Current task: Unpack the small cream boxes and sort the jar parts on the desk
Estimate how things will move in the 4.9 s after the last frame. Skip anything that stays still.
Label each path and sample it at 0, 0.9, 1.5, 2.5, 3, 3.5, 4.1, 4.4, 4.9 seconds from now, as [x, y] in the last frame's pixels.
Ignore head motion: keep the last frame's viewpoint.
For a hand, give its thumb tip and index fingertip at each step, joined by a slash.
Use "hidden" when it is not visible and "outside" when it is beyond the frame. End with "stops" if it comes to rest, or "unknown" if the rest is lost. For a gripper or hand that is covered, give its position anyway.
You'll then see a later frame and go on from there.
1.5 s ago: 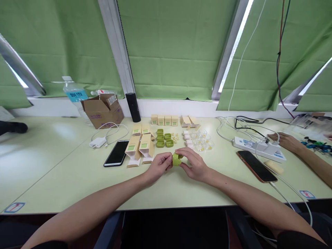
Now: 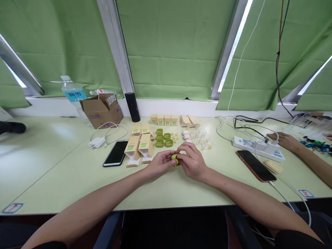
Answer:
green jar lid: [175, 160] [163, 140] [159, 129] [165, 132] stops
small cream lid handle: [176, 156] [179, 139] hidden hidden hidden hidden hidden hidden hidden
left hand: [179, 161]/[181, 154] [167, 144]/[165, 139] [163, 127]/[162, 130] [169, 130]/[168, 126] [168, 130]/[167, 128] [170, 147]/[170, 149] [171, 168]/[171, 169] stops
right hand: [180, 158]/[175, 161] [185, 141]/[182, 144] [177, 157]/[178, 160] [169, 187]/[169, 188] [169, 187]/[169, 188] [171, 186]/[170, 187] [185, 123]/[182, 119] [178, 123]/[176, 116] [177, 124]/[175, 118]

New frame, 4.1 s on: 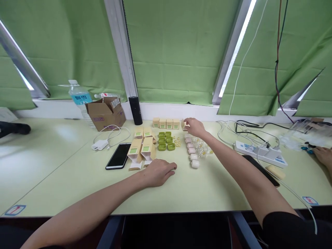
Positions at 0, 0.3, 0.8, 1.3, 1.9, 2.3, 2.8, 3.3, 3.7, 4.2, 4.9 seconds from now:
small cream box with green label: [176, 124] [176, 124] [175, 125] [179, 128] [178, 166] [177, 161] [180, 165] [180, 163] [180, 160] [179, 159] [178, 158]
left hand: [173, 172]/[173, 172] [172, 172]/[173, 173] [172, 172]/[173, 173] [170, 163]/[172, 164] [173, 173]/[175, 151] [172, 168]/[175, 156] [175, 170]/[178, 164] [173, 169]/[180, 166] [172, 168]/[176, 162] [173, 167]/[177, 158] [172, 168]/[179, 152]
right hand: [187, 127]/[184, 123] [180, 127]/[178, 120] [179, 128]/[177, 122] [183, 133]/[179, 119] [190, 157]/[180, 150] [181, 163]/[179, 151] [183, 169]/[176, 150] [184, 170]/[177, 151] [188, 156]/[186, 143] [191, 153]/[183, 154] [182, 162]/[188, 168]

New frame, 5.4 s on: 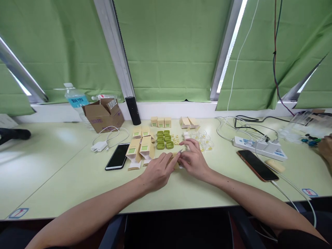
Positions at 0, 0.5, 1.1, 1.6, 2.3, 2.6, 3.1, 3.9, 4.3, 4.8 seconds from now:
small cream box with green label: [175, 158] [163, 142] [167, 146] [179, 149] [179, 150] [179, 151] [179, 148] [176, 153] [177, 157] [139, 126]
green jar lid: [180, 154] [184, 149] [178, 165] stops
clear plastic jar body: hidden [181, 153] [177, 170] stops
left hand: [170, 165]/[180, 152] [160, 150]/[162, 134] [161, 147]/[162, 139] [167, 158]/[171, 144] [169, 164]/[171, 146] [169, 163]/[171, 146] [171, 164]/[172, 147] [176, 169]/[172, 150] [171, 158]/[170, 164] [137, 123]/[131, 131]
right hand: [181, 157]/[181, 162] [187, 146]/[189, 149] [181, 154]/[179, 153] [182, 152]/[177, 146] [180, 155]/[178, 147] [178, 157]/[178, 147] [182, 151]/[181, 147] [179, 154]/[182, 149] [180, 154]/[183, 149] [183, 149]/[182, 147]

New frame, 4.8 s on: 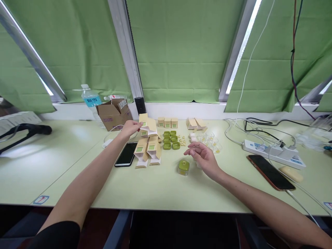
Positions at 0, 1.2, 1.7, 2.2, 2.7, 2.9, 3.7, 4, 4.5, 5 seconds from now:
green jar lid: [184, 165] [183, 166] [186, 157] [184, 160] [174, 145] [175, 146] [176, 148] [178, 151] [180, 155] [179, 157]
clear plastic jar body: [183, 171] [183, 171] [183, 165] [184, 166] [183, 161] [206, 149] [214, 158] stops
small cream lid handle: [184, 163] [184, 162] [188, 154] [187, 154] [173, 140] [174, 141] [176, 144] [176, 146] [175, 151] [175, 155]
left hand: [145, 123]/[139, 130] [182, 176]/[186, 159] [184, 169]/[183, 152] [181, 163]/[185, 154] [173, 149]/[170, 142] [174, 150]/[171, 143] [177, 150]/[172, 147] [181, 152]/[174, 154] [181, 155]/[180, 153] [185, 159]/[181, 156]
right hand: [190, 150]/[189, 148] [185, 165]/[184, 163] [189, 155]/[188, 157] [187, 154]/[185, 154] [188, 160]/[186, 164] [208, 150]/[207, 156] [211, 144]/[206, 148] [180, 167]/[178, 160] [185, 162]/[181, 155] [185, 163]/[180, 155]

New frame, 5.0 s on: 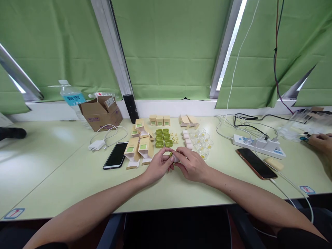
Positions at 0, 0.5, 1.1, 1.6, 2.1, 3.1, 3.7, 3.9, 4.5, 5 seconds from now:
green jar lid: [170, 156] [170, 155] [171, 154] [170, 150] [171, 150] [171, 148] [173, 151] [174, 153] [174, 154] [173, 155]
white jar insert: [175, 158] [174, 158] [176, 153] [184, 123] [183, 128] stops
left hand: [177, 157]/[174, 154] [173, 158]/[174, 156] [175, 161]/[173, 154] [173, 155]/[170, 147] [173, 155]/[171, 147] [173, 154]/[170, 143] [172, 151]/[172, 156] [172, 153]/[171, 156] [172, 154]/[170, 157] [172, 155]/[169, 159]
right hand: [177, 160]/[172, 153] [176, 160]/[171, 154] [177, 156]/[174, 151] [185, 124]/[183, 124] [178, 129]/[180, 126] [175, 156]/[169, 141] [174, 157]/[171, 146] [172, 159]/[170, 147] stops

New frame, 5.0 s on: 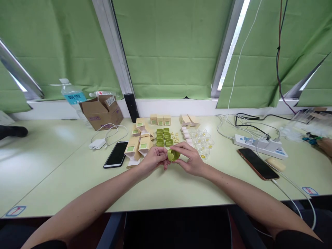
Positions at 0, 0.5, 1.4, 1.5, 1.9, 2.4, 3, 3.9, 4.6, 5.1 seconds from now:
green jar lid: [173, 155] [174, 153] [173, 154] [173, 156] [169, 150] [168, 151] [163, 153] [162, 149] stops
small cream lid handle: [168, 151] [169, 150] [172, 150] [173, 152] [182, 146] [179, 140] [178, 146] stops
left hand: [172, 155]/[169, 159] [173, 154]/[172, 157] [172, 155]/[177, 146] [174, 158]/[179, 147] [172, 154]/[172, 145] [169, 158]/[166, 156] [165, 159]/[161, 161] [160, 151]/[159, 154] [171, 168]/[170, 170] [170, 168]/[170, 170]
right hand: [173, 160]/[169, 147] [174, 158]/[171, 145] [177, 154]/[171, 153] [177, 154]/[172, 156] [184, 146]/[181, 147] [184, 140]/[181, 143] [180, 147]/[182, 150] [172, 182]/[175, 184] [176, 122]/[173, 117] [172, 124]/[168, 119]

